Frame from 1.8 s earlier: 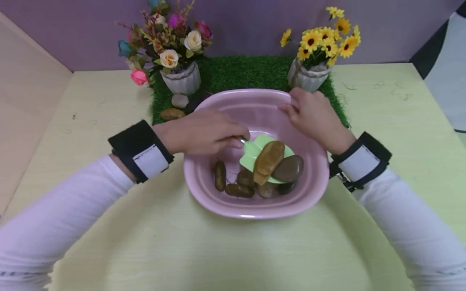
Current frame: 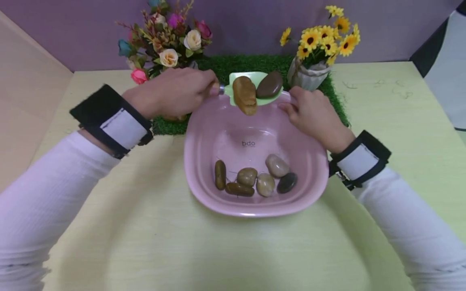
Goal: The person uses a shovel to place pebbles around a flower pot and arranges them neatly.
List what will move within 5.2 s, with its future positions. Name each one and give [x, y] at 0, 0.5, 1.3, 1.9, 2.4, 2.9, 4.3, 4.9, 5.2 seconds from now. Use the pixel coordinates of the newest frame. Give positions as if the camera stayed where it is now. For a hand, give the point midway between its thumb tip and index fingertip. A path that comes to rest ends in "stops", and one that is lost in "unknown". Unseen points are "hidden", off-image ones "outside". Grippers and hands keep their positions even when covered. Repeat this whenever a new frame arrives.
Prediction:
green shovel with wooden handle: [247, 89] [243, 80] [250, 66] [250, 65] [249, 68] [252, 77] [250, 86] [252, 85] [252, 83]
large oblong tan pebble: [245, 95] [242, 85] [253, 71] [254, 70] [252, 72] [252, 80] hidden hidden hidden
flat oval dark brown pebble: [269, 85] [266, 75] [271, 58] [270, 56] [266, 61] [270, 74] hidden hidden hidden
left hand: [217, 92] [211, 88] [219, 80] [225, 75] [227, 73] [230, 81] [229, 96] [230, 92] [230, 89]

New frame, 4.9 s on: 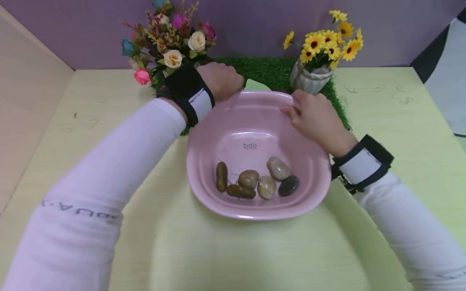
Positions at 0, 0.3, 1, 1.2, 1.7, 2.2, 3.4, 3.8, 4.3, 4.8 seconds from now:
green shovel with wooden handle: [256, 87] [255, 85] [250, 53] [253, 52] [229, 120] [231, 153] [253, 170] [254, 169] stops
rounded light brown pebble: [249, 179] [249, 179] [249, 179] [249, 179] [249, 179] [249, 179] [259, 180] stops
left hand: [233, 94] [233, 91] [219, 47] [215, 47] [204, 109] [218, 141] [234, 164] [234, 159] [236, 160] [237, 164]

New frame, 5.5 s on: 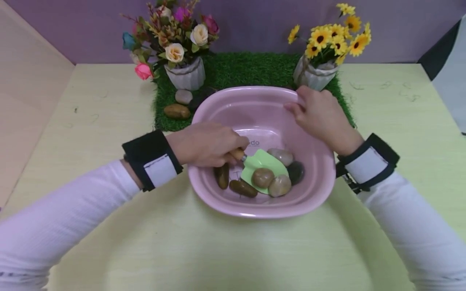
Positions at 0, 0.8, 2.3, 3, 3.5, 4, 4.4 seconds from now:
green shovel with wooden handle: [261, 168] [271, 164] [277, 140] [275, 106] [273, 85] [273, 68] [275, 66]
rounded light brown pebble: [263, 177] [275, 171] [283, 147] [284, 109] [282, 86] [283, 68] [285, 66]
rounded cream pebble: [280, 185] [296, 178] [310, 152] [314, 109] [309, 84] [305, 63] [307, 61]
left hand: [238, 163] [244, 157] [244, 134] [240, 107] [238, 88] [240, 76] [243, 71]

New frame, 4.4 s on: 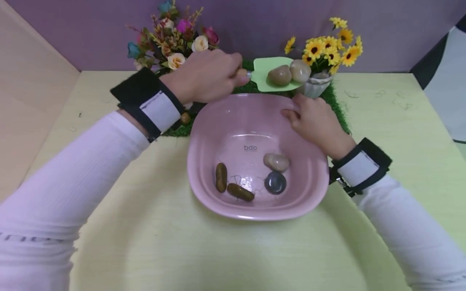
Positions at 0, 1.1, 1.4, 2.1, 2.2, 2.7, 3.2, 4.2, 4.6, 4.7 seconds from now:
green shovel with wooden handle: [271, 74] [269, 80] [268, 80] [269, 80] [269, 82] [270, 87] stops
rounded light brown pebble: [280, 75] [277, 82] [275, 81] [276, 82] [276, 84] [279, 91] [278, 92] hidden hidden hidden
rounded cream pebble: [300, 70] [293, 79] [291, 78] [292, 79] [291, 82] [293, 89] [290, 91] [286, 94] stops
left hand: [241, 79] [247, 82] [246, 81] [249, 82] [249, 84] [250, 91] [249, 93] [251, 92] stops

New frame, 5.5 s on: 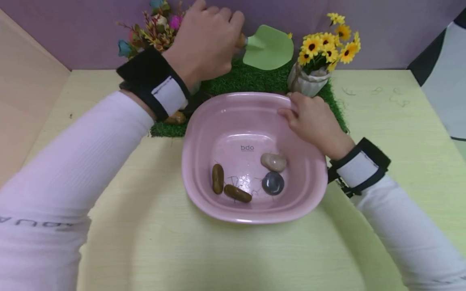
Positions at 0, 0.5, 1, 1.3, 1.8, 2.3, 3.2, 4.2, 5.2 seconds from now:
green shovel with wooden handle: [265, 48] [267, 52] [256, 126] [258, 137] [258, 139] [260, 149] [256, 158] [256, 170] [258, 173]
oval gray-beige pebble: [274, 162] [274, 162] [274, 162] [274, 162] [274, 162] [276, 167] [277, 173] [278, 180] [283, 183]
flat round dark gray pebble: [273, 184] [273, 184] [273, 184] [273, 184] [273, 184] [273, 184] [263, 189] [259, 188] [263, 190]
left hand: [236, 35] [222, 72] [228, 112] [233, 125] [235, 135] [240, 141] [237, 151] [238, 162] [239, 163]

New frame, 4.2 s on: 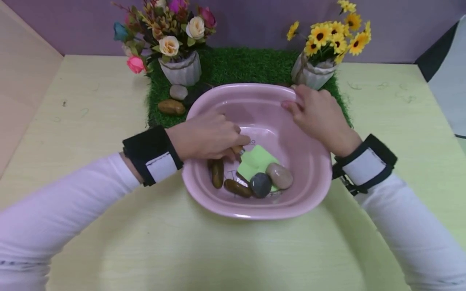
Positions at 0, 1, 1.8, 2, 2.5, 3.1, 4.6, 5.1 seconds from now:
green shovel with wooden handle: [258, 166] [260, 168] [270, 166] [271, 165] [274, 155] [263, 124] [220, 65] [208, 70]
oval gray-beige pebble: [280, 175] [285, 179] [297, 177] [300, 174] [305, 163] [297, 128] [244, 56] [227, 62]
flat round dark gray pebble: [261, 184] [265, 186] [273, 185] [275, 182] [272, 165] [262, 134] [221, 71] [209, 75]
left hand: [240, 156] [240, 158] [248, 154] [248, 152] [244, 142] [234, 112] [187, 66] [178, 74]

